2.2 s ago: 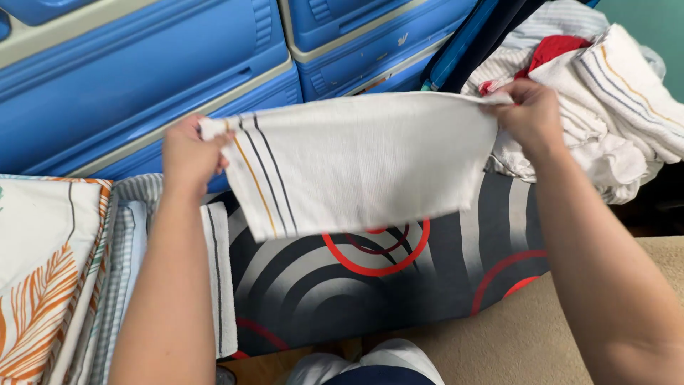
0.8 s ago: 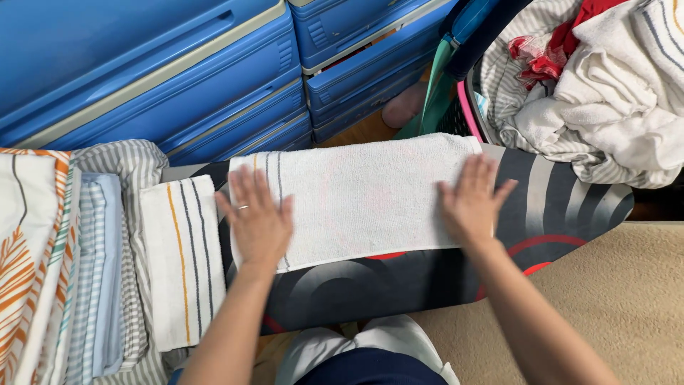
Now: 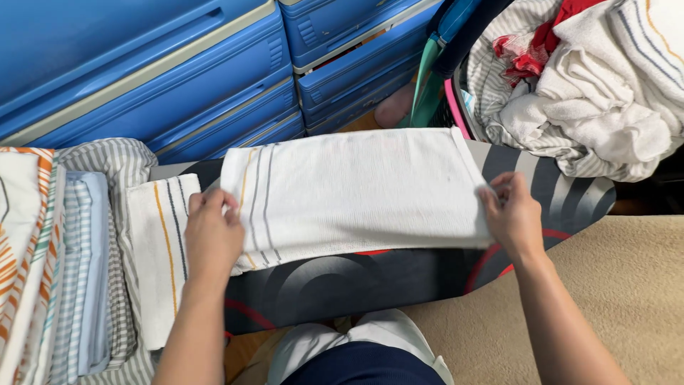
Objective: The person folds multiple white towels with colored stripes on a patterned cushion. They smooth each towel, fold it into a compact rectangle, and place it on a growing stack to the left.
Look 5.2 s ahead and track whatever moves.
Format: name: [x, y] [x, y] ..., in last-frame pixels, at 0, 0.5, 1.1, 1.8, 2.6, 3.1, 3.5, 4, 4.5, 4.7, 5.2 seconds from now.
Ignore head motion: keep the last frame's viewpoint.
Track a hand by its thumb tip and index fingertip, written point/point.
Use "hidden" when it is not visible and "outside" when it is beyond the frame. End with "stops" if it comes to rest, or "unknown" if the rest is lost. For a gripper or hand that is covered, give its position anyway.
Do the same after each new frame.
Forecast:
white towel with yellow and navy stripes: [353, 195] [355, 245] [355, 245] [354, 203] [432, 197] [423, 180] [424, 148] [353, 92] [348, 173] [358, 223] [357, 219]
left hand: [232, 215]/[233, 202] [353, 224]/[335, 189] [271, 211]/[247, 181] [262, 213]/[236, 199] [408, 185]/[408, 169] [372, 126]/[362, 129] [329, 61]/[317, 66] [237, 49]/[233, 19] [253, 226]/[245, 219] [280, 283]/[277, 279] [273, 216]/[279, 212]
right hand: [484, 194]/[499, 187] [353, 229]/[352, 190] [440, 195]/[459, 165] [356, 217]/[362, 178] [481, 208]/[474, 193] [460, 235]/[434, 218] [516, 163]/[522, 155] [481, 64]/[484, 32] [462, 218]/[457, 204] [443, 283]/[448, 277] [433, 190]/[433, 190]

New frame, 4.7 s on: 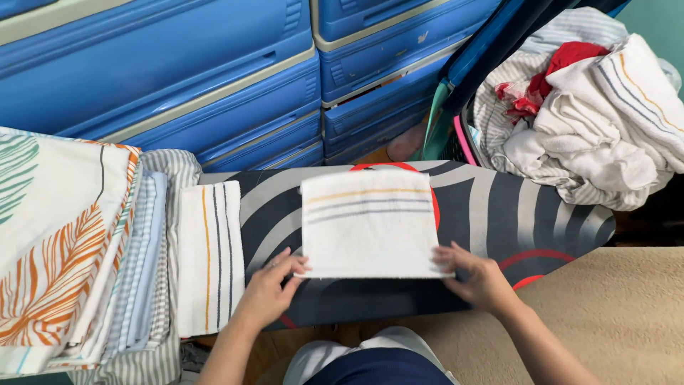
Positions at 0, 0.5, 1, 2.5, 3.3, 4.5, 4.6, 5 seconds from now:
white towel with yellow and navy stripes: [370, 225] [370, 219] [368, 214] [309, 225] [258, 156] [319, 223] [317, 228] [257, 235]
left hand: [301, 275]/[299, 271] [298, 215]/[304, 211] [309, 216]/[310, 203] [264, 228]/[273, 228] [164, 133]/[176, 141] [263, 222]/[247, 220] [276, 226]/[267, 222] [262, 240]/[263, 211]
right hand: [446, 279]/[450, 273] [436, 197]/[435, 198] [415, 201]/[434, 198] [267, 220]/[258, 219] [349, 110]/[345, 102] [372, 198]/[388, 184] [362, 208]/[380, 192] [296, 283]/[289, 284]

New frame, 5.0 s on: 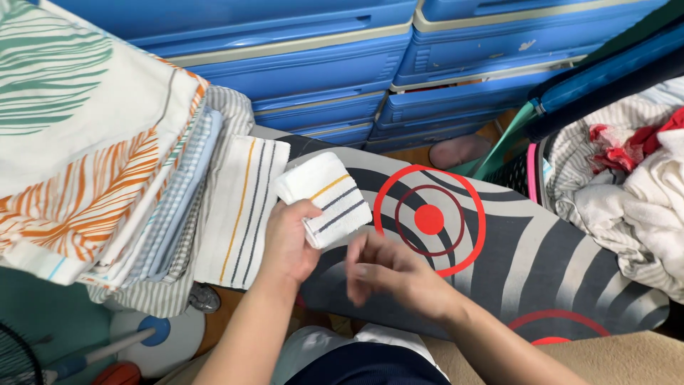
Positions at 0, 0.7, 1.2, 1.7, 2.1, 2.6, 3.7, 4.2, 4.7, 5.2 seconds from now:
white towel with yellow and navy stripes: [324, 199] [212, 199] [209, 214] [247, 192] [277, 203] stops
white striped towel with loose thread: outside outside outside outside outside outside outside outside [521, 45] [509, 225]
left hand: [318, 206]/[325, 176] [196, 291]/[184, 247] [197, 284]/[181, 266] [242, 264]/[234, 262] [384, 198]/[417, 178] [599, 157]/[630, 143] [662, 101]/[668, 78] outside outside [313, 77]/[329, 79]
right hand: [348, 265]/[333, 261] [278, 135]/[254, 132] [255, 152]/[265, 138] [303, 153]/[317, 131] [547, 181]/[547, 168] outside outside outside [576, 189]/[576, 180] outside

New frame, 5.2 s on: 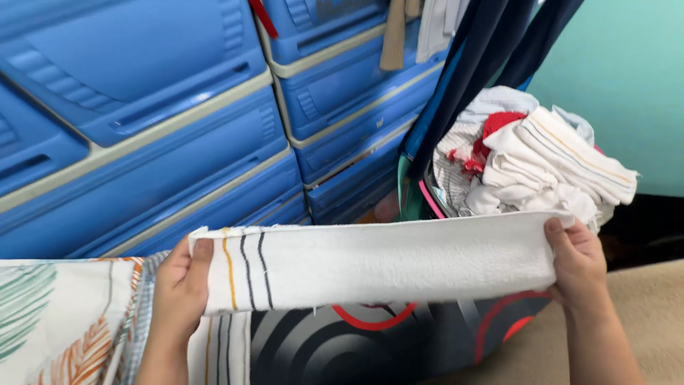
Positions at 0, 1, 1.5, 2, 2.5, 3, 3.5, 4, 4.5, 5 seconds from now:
white striped towel with loose thread: [379, 262] [395, 259] [395, 259] [387, 286] [393, 292] [383, 270] [378, 158] [375, 259] [378, 284] [379, 284]
left hand: [206, 239]/[221, 230] [336, 254]/[311, 232] [313, 300]/[279, 286] [281, 317]/[268, 316] [342, 330]/[339, 315] [310, 294]/[307, 278] [299, 174]/[289, 145] [328, 331]/[326, 325] [316, 281]/[308, 277] [316, 276]/[310, 275]
right hand: [549, 220]/[537, 212] [476, 218]/[488, 194] [500, 254]/[516, 232] [477, 290]/[485, 274] [385, 234]/[390, 233] [428, 189]/[422, 195] [466, 124]/[458, 103] [451, 283]/[443, 275] [426, 243]/[430, 233] [431, 226]/[432, 223]

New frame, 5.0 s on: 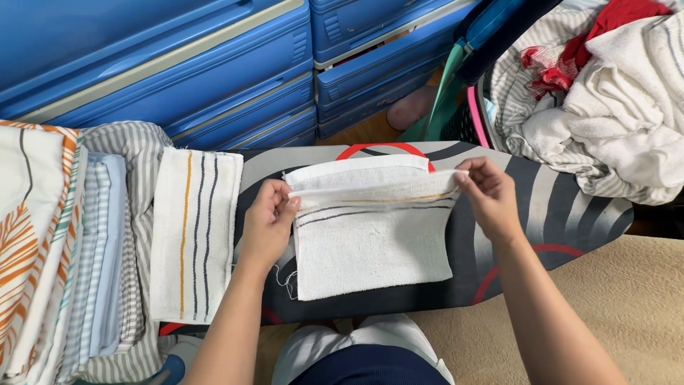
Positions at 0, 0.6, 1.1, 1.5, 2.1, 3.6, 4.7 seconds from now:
white striped towel with loose thread: [371, 227] [362, 213] [366, 221] [366, 163] [355, 200] [145, 263] [176, 214]
left hand: [298, 197]/[291, 194] [372, 204]/[350, 169] [308, 183]/[294, 179] [274, 193]/[266, 187] [290, 192]/[288, 195] [161, 331]/[122, 319] [210, 286]/[157, 264]
right hand: [454, 175]/[455, 171] [352, 207]/[354, 167] [414, 172]/[422, 161] [457, 186]/[452, 166] [419, 181]/[415, 180] [178, 188]/[165, 174] [287, 142]/[284, 106]

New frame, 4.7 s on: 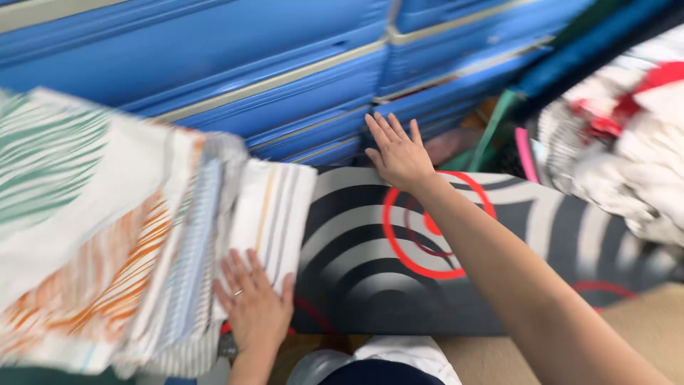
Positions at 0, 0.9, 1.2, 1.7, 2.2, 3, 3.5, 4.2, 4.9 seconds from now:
white towel with yellow and navy stripes: hidden [678, 125] outside [608, 128] [465, 51] [447, 214] [446, 227] [440, 228] [432, 261]
left hand: [290, 275]/[248, 248] [617, 114]/[640, 100] outside outside outside [337, 254]/[340, 246] [425, 224]/[413, 188] [349, 216]/[329, 207] [433, 250]/[407, 213]
right hand: [369, 150]/[369, 118] outside outside outside outside/[659, 55] [588, 290]/[559, 272] [454, 232]/[469, 197] [546, 233]/[567, 222] [438, 254]/[448, 220]

